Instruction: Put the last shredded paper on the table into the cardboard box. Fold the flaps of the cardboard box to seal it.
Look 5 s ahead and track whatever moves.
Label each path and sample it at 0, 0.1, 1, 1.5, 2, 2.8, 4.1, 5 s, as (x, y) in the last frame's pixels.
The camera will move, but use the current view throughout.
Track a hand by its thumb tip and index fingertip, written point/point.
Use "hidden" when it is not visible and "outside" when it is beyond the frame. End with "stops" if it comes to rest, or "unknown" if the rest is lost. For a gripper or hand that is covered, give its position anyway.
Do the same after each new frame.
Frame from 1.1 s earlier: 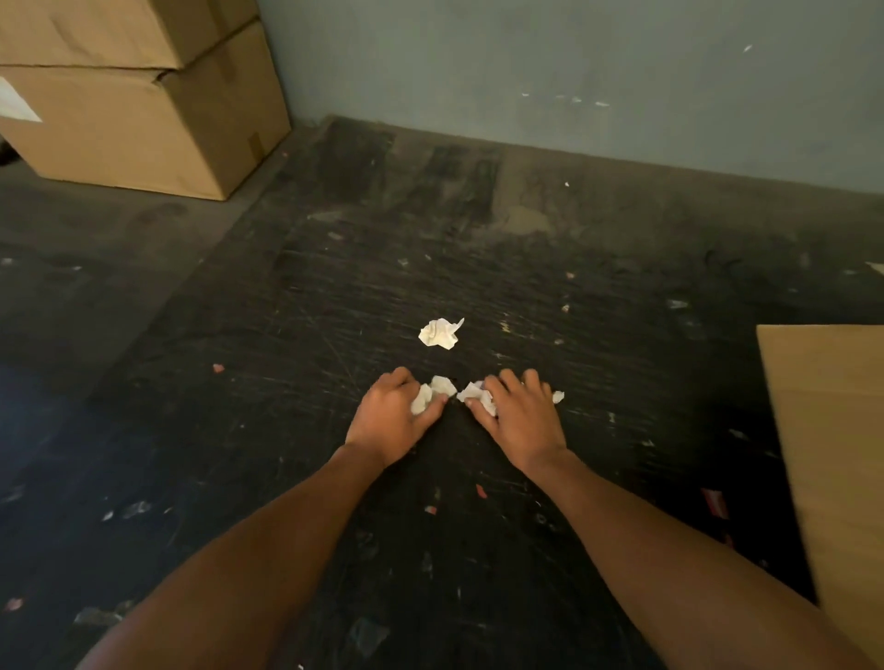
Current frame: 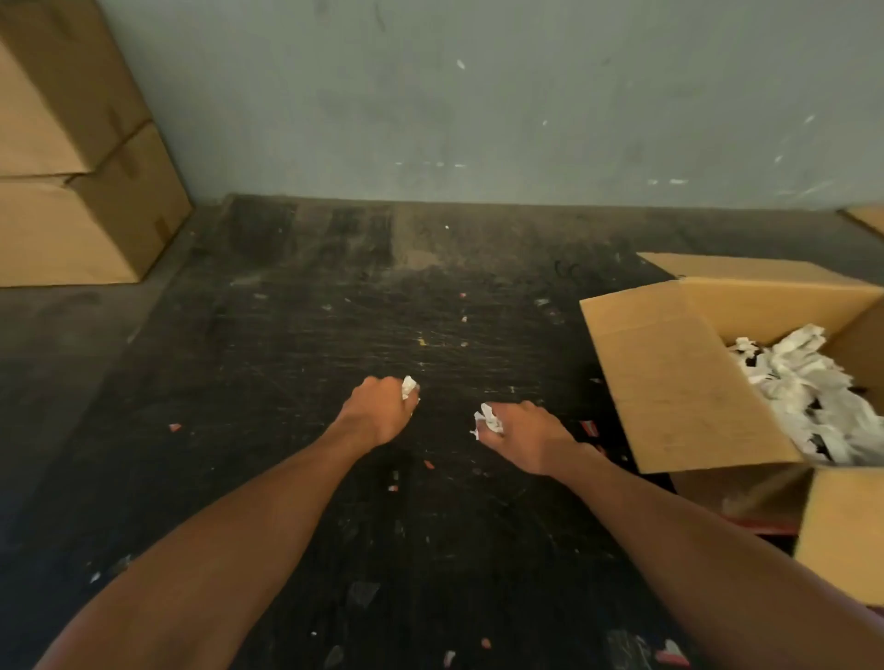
handful of white shredded paper: (409, 388) (430, 377) (808, 306) hidden hidden hidden hidden hidden
handful of white shredded paper: (489, 420) (511, 407) outside hidden hidden hidden hidden hidden
cardboard box with red print: (773, 407) (773, 407) (773, 407) (773, 407) (773, 407) (773, 407) (773, 407) (811, 430)
left hand: (417, 387)/(397, 404) (438, 376)/(418, 396) (845, 306)/(799, 322) (836, 320)/(802, 347) outside/(819, 349) (832, 427)/(748, 391) (855, 453)/(784, 416) (806, 446)/(764, 378)
right hand: (476, 423)/(484, 413) (497, 408)/(504, 393) outside/(868, 323) (874, 336)/(832, 345) outside/(862, 335) (841, 425)/(779, 381) outside/(823, 413) outside

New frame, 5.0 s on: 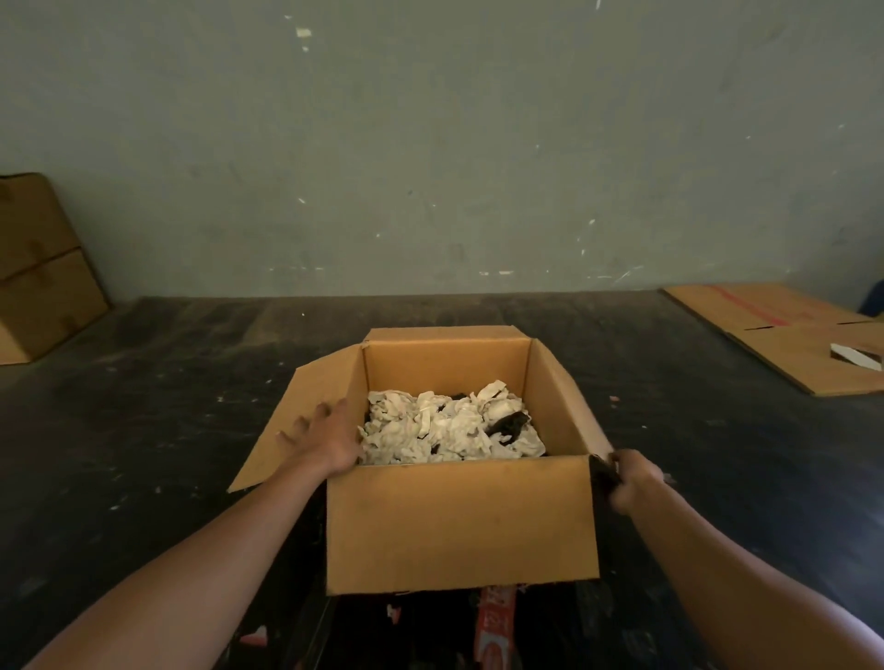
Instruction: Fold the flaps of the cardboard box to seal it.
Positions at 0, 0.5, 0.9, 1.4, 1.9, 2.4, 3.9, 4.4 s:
left hand: (356, 442)/(343, 394) (333, 438)/(321, 414) (301, 447)/(256, 434) (240, 426)/(227, 417) (378, 432)/(390, 420) (380, 464)/(391, 445) (380, 395)/(356, 379) (381, 398)/(352, 383)
right hand: (602, 455)/(611, 468) (587, 372)/(594, 353) (443, 446)/(463, 419) (446, 448)/(463, 439) (467, 455)/(467, 451) (574, 509)/(526, 445) (541, 422)/(542, 406) (521, 333)/(528, 329)

